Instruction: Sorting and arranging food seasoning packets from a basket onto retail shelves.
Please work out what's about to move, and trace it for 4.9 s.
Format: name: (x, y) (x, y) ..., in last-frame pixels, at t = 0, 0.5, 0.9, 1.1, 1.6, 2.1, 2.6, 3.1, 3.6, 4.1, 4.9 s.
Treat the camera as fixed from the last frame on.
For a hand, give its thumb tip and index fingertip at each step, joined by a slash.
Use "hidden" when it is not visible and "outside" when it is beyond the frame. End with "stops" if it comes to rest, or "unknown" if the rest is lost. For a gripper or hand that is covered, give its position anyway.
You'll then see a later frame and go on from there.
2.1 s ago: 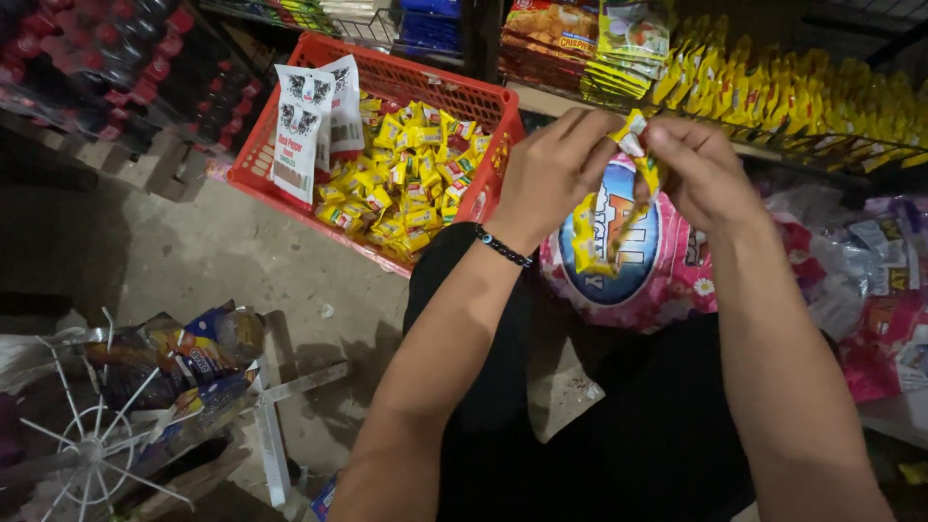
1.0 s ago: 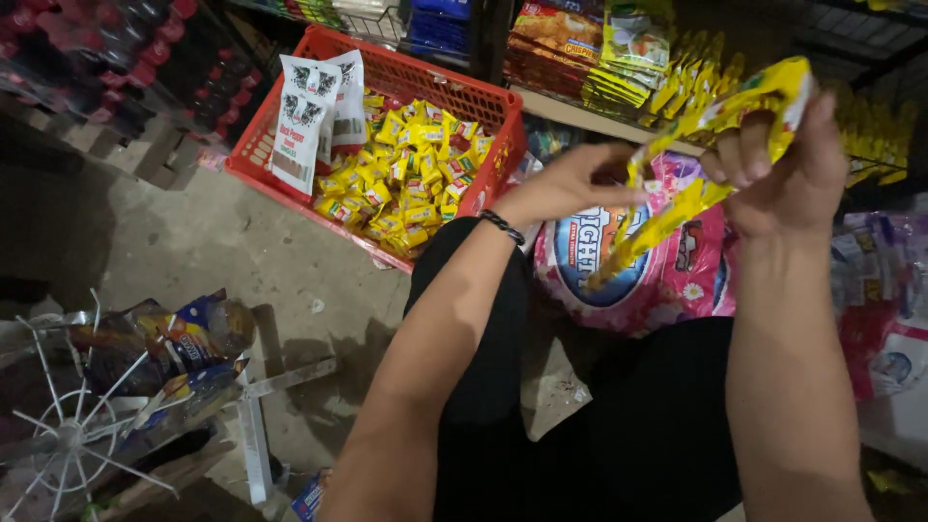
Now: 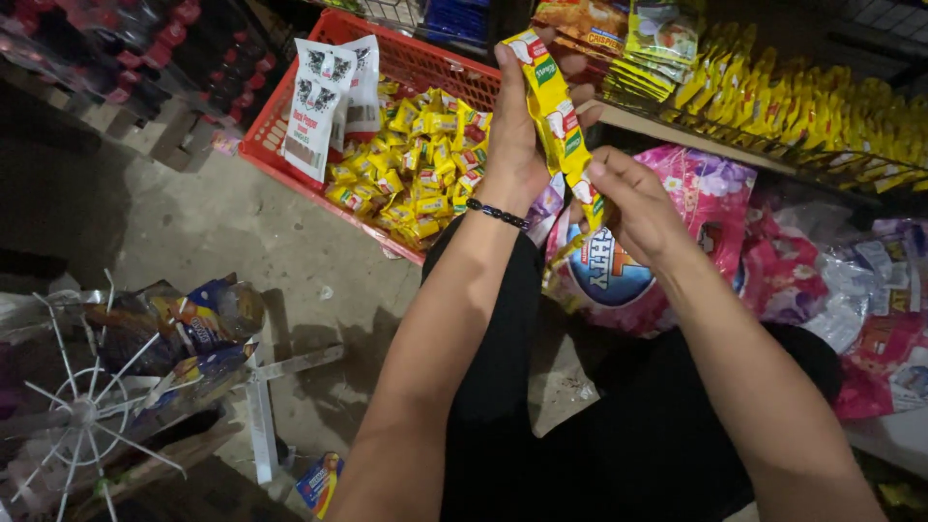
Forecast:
strip of yellow seasoning cube packets: (563, 138) (556, 138) (539, 138) (528, 139) (561, 172) (615, 163) (641, 143) (642, 139) (627, 148) (607, 150) (539, 143)
left hand: (497, 54)/(550, 35) (507, 51)/(566, 46) (474, 51)/(538, 38) (449, 48)/(512, 30) (426, 49)/(483, 33) (520, 48)/(581, 53) (604, 79)/(630, 71) (624, 96)/(637, 77) (636, 129)/(629, 99) (629, 137)/(623, 104) (455, 67)/(507, 83)
right hand: (595, 166)/(581, 174) (575, 180)/(565, 180) (552, 249)/(538, 230) (567, 257)/(559, 245) (694, 239)/(673, 208) (726, 174)/(705, 151) (706, 137)/(689, 105) (687, 134)/(669, 103) (661, 132)/(665, 102) (641, 137)/(627, 121) (614, 240)/(605, 238)

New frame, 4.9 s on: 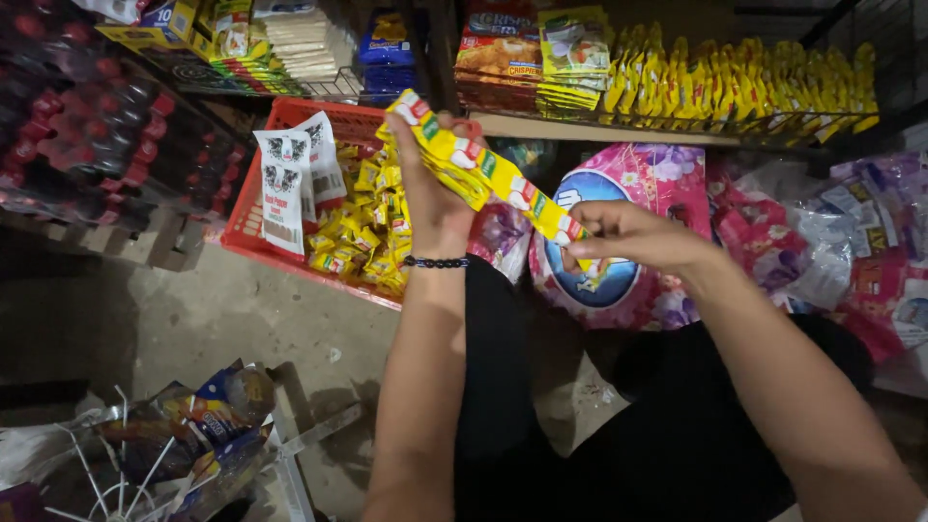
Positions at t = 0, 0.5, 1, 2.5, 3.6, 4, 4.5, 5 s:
strip of yellow seasoning cube packets: (481, 171) (492, 173) (514, 183) (575, 170) (566, 165) (547, 168) (579, 226) (597, 228)
left hand: (386, 120)/(439, 124) (374, 120)/(420, 117) (427, 111)/(469, 112) (577, 152)/(579, 121) (591, 164)/(582, 121) (565, 144)/(558, 126) (609, 214)/(590, 155) (624, 212)/(623, 164)
right hand: (574, 248)/(566, 247) (650, 250)/(622, 236) (691, 236)/(662, 211) (632, 139)/(621, 128) (604, 149)/(614, 116) (594, 162)/(589, 136) (589, 174)/(588, 168) (595, 180)/(593, 173)

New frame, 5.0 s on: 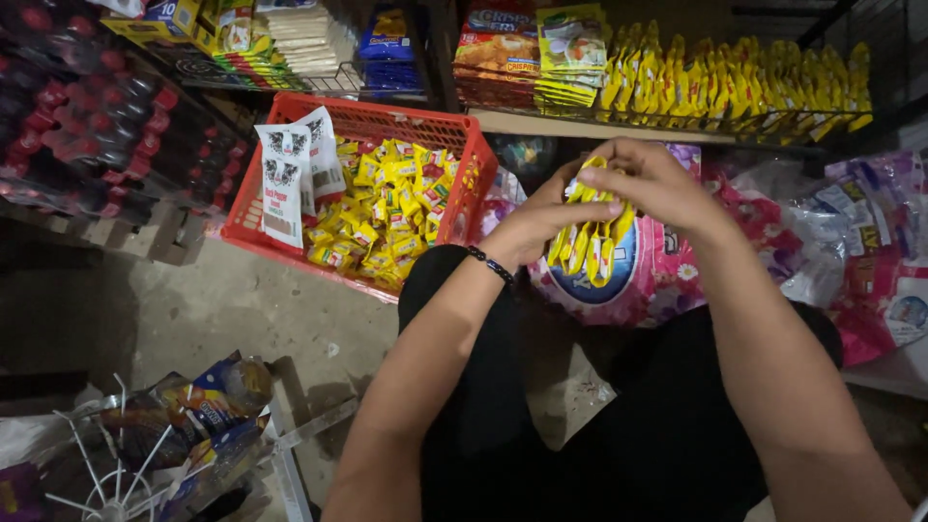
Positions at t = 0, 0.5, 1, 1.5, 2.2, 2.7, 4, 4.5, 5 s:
strip of yellow seasoning cube packets: (590, 225) (621, 166) (627, 143) (618, 151) (530, 162) (536, 160) (693, 120) (737, 57) (736, 50)
left hand: (616, 209)/(616, 162) (599, 192)/(611, 167) (588, 172)/(584, 146) (554, 156)/(584, 185) (512, 124)/(542, 126) (519, 128)/(526, 117) (677, 81)/(687, 88) (672, 11)/(713, 24) (684, 28)/(705, 29)
right hand: (587, 178)/(587, 172) (645, 117)/(645, 119) (665, 103)/(668, 98) (626, 125)/(661, 97) (542, 236)/(546, 187) (546, 224)/(577, 146) (684, 165)/(730, 98) (728, 102)/(786, 47) (721, 80)/(777, 51)

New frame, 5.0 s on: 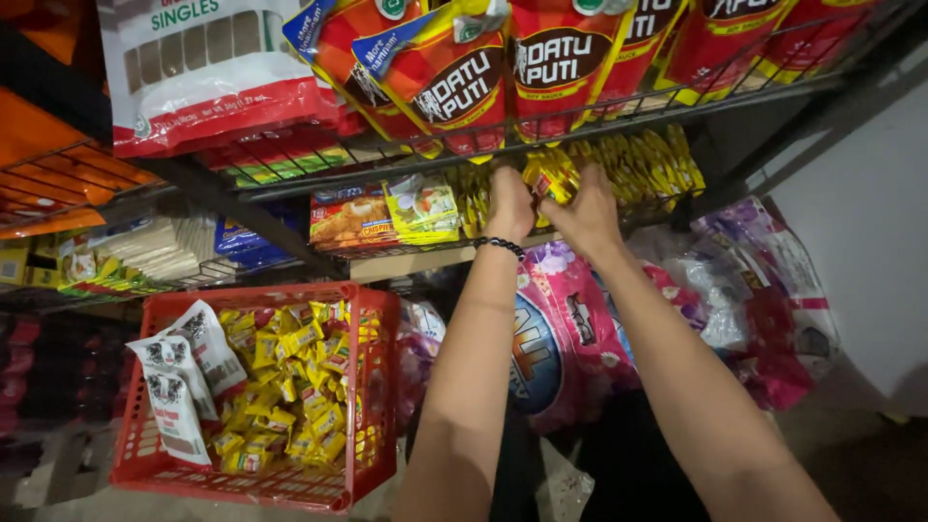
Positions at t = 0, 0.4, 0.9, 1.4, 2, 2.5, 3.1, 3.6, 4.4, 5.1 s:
strip of yellow seasoning cube packets: (550, 175) (549, 178) (545, 179) (544, 181) (534, 189) (542, 186) (542, 186) hidden hidden hidden
left hand: (510, 161)/(526, 157) (498, 158)/(523, 154) (511, 169)/(511, 175) (511, 166)/(527, 181) (506, 164)/(518, 174) (534, 222)/(538, 181) (549, 236)/(541, 178) (447, 296)/(415, 257) (308, 451)/(299, 437) (325, 432)/(300, 436)
right hand: (545, 205)/(577, 174) (544, 205)/(576, 173) (541, 200)/(575, 182) (533, 211)/(575, 168) (542, 206)/(559, 185) (556, 203)/(557, 186) (562, 205)/(561, 184) (468, 253)/(461, 237) (324, 412)/(313, 403) (326, 428)/(320, 418)

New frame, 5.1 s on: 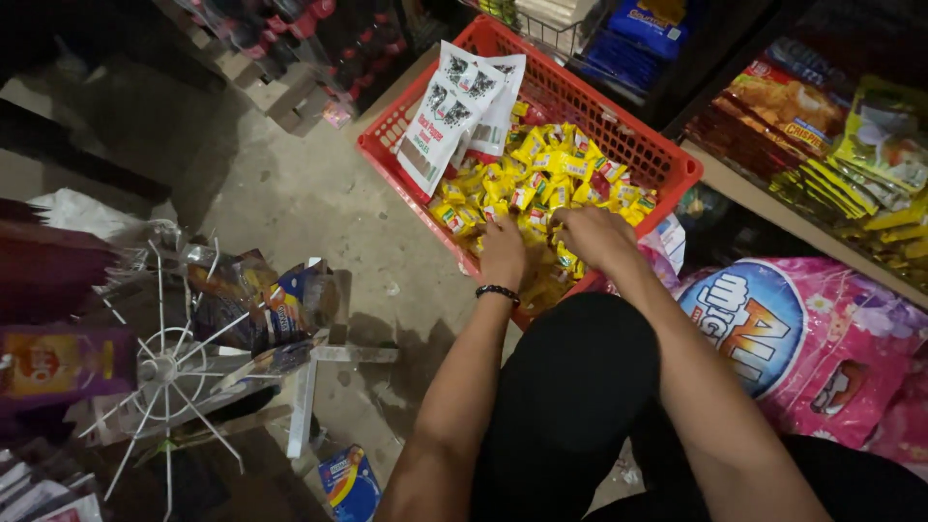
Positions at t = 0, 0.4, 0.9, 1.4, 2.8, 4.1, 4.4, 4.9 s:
strip of yellow seasoning cube packets: (558, 244) (557, 239) (549, 225) (651, 233) (847, 271) (897, 286) (852, 289) (843, 300)
left hand: (527, 237)/(506, 223) (495, 199)/(488, 184) (553, 183)/(536, 179) (730, 163)/(699, 156) (873, 229)/(924, 195) (883, 207)/(879, 197) (900, 201)/(916, 208) outside
right hand: (560, 238)/(555, 226) (559, 226)/(556, 217) (557, 215)/(560, 175) (663, 194)/(681, 154) (851, 333)/(856, 308) outside (875, 277)/(867, 262) (843, 279)/(854, 258)

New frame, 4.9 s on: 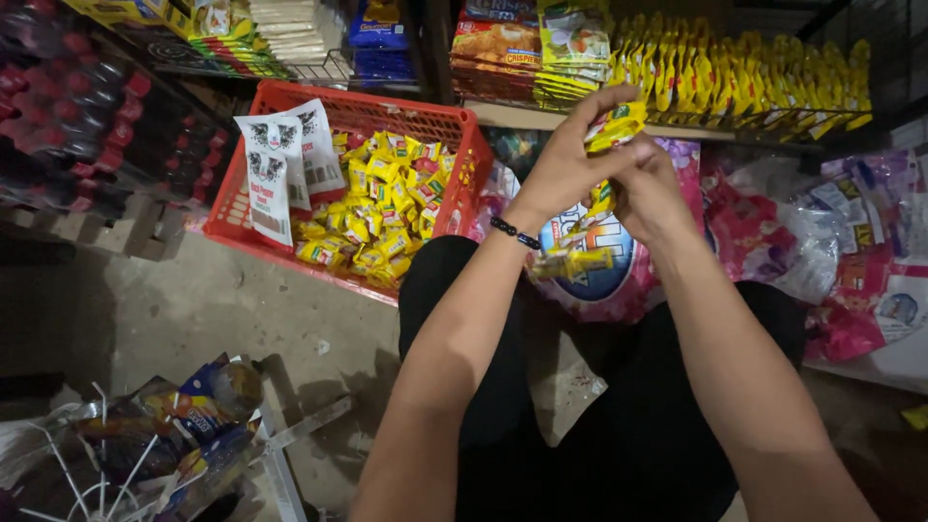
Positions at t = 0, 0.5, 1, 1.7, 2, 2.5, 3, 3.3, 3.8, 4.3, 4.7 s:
strip of yellow seasoning cube packets: (603, 174) (565, 155) (504, 147) (606, 148) (614, 146) (630, 151) (627, 143) (626, 145) (631, 147) (628, 146) (621, 147)
left hand: (643, 149)/(627, 86) (551, 81)/(570, 69) (416, 48)/(468, 38) (574, 76)/(600, 84) (610, 102)/(621, 101) (625, 124)/(617, 101) (634, 139)/(618, 102) (638, 143)/(622, 112) (636, 132)/(628, 100) (647, 150)/(630, 117) (649, 149)/(635, 104)
right hand: (603, 157)/(603, 138) (586, 165)/(584, 152) (570, 252)/(566, 241) (654, 185)/(635, 157) (653, 154)/(635, 132) (674, 128)/(660, 125) (672, 131)/(664, 117) (668, 130)/(661, 114) (661, 128)/(666, 106) (657, 132)/(662, 128) (654, 127)/(650, 108)

